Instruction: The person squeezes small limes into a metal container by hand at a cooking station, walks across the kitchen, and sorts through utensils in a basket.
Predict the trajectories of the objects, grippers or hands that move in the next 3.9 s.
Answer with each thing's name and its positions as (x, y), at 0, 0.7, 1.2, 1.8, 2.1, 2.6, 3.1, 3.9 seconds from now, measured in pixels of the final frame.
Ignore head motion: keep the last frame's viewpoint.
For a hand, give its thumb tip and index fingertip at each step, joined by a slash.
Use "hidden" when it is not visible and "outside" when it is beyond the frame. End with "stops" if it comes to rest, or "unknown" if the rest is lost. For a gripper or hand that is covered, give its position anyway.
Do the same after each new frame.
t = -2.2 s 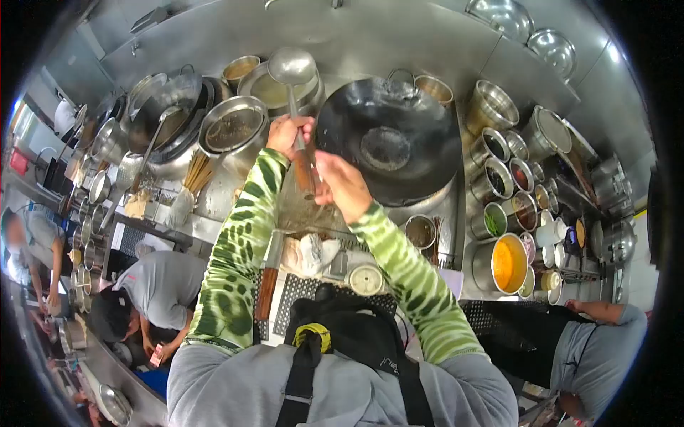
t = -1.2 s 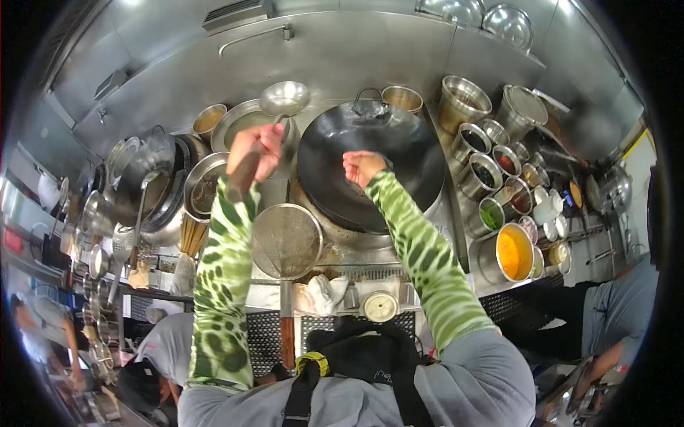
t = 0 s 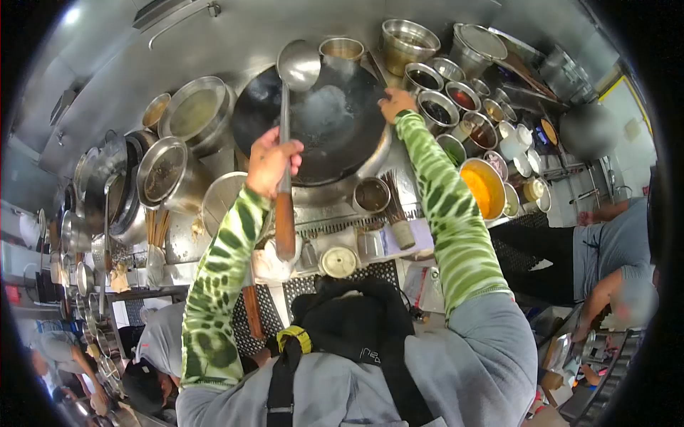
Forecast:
steel ladle with wooden handle: (285, 123) (451, 168) (436, 221) (425, 225) hidden hidden hidden hidden
cream steel tumbler cup: (371, 196) (371, 196) (371, 196) (373, 208) (371, 210) (386, 217) (396, 300) outside
round cream tumbler lid: (338, 262) (338, 262) (338, 262) (336, 271) (306, 318) (277, 383) (321, 401) (354, 421)
left hand: (298, 145)/(296, 137) (460, 190)/(440, 173) (358, 283)/(345, 251) (353, 305)/(326, 278) (311, 368)/(273, 351) (303, 425)/outside (334, 418)/(317, 425) outside
right hand: (381, 100)/(387, 90) (474, 240)/(466, 229) (446, 293)/(454, 275) (380, 248)/(396, 206) (359, 246)/(368, 207) (389, 253)/(395, 216) (405, 368)/(391, 358) outside

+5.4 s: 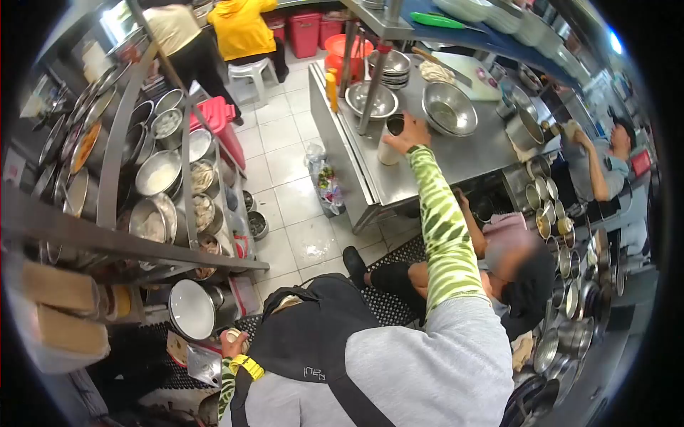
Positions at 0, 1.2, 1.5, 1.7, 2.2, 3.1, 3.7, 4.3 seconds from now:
cream steel tumbler cup: (392, 139) (389, 99) (390, 92) (387, 84) (347, 21) hidden hidden hidden
round cream tumbler lid: (236, 339) outside outside outside outside outside hidden hidden
left hand: (245, 334)/(229, 328) outside outside outside outside outside (258, 2)/(259, 1) (211, 14)/(201, 17)
right hand: (387, 140)/(406, 112) (379, 104)/(400, 81) (379, 97)/(402, 75) (374, 88)/(401, 68) (343, 21)/(368, 19) outside (295, 12)/(296, 14) outside

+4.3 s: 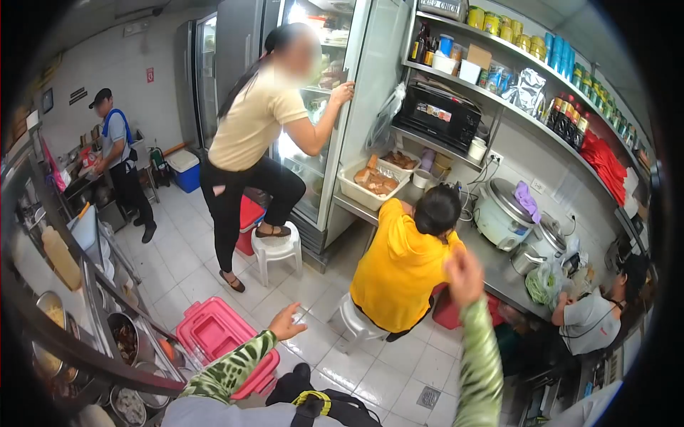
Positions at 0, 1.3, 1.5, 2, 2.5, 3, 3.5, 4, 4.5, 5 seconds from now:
blue plastic storage box with clear lid: hidden hidden hidden hidden outside (274, 68) (274, 153) (277, 163) (304, 168) hidden
left hand: (307, 328)/(297, 304) (273, 349)/(265, 345) (275, 339)/(266, 334) (322, 206)/(318, 199) (288, 11)/(287, 11) (216, 65)/(218, 60) (260, 143)/(264, 134) (278, 206)/(276, 204) (362, 301)/(360, 298) (422, 340)/(420, 338)
right hand: (448, 262)/(454, 251) (355, 218)/(349, 203) (363, 243)/(359, 230) (387, 221)/(381, 206) (382, 31)/(377, 32) (305, 45)/(300, 32) (345, 165)/(343, 148) (390, 296)/(392, 290) (413, 385)/(419, 389) outside

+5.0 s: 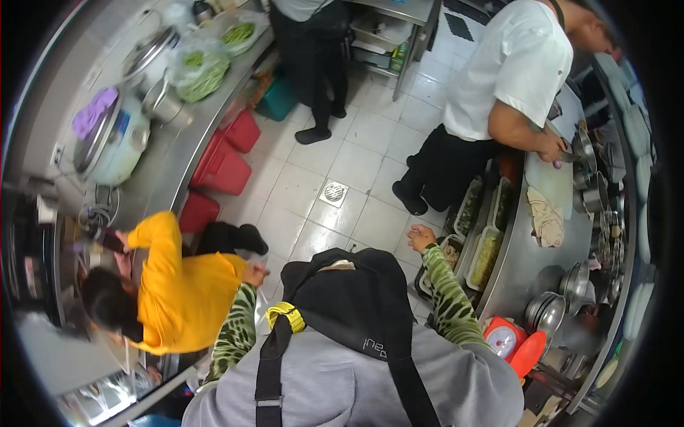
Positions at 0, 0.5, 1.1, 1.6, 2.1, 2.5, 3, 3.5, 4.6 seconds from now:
left hand: (267, 270)/(264, 269) (283, 190)/(275, 189) (416, 31)/(417, 28) outside outside outside outside outside outside
right hand: (407, 231)/(411, 227) (411, 123)/(416, 120) (433, 27)/(440, 27) (457, 9)/(464, 12) (477, 36)/(478, 42) (476, 14)/(476, 17) outside/(470, 1) outside (505, 26)/(506, 27)

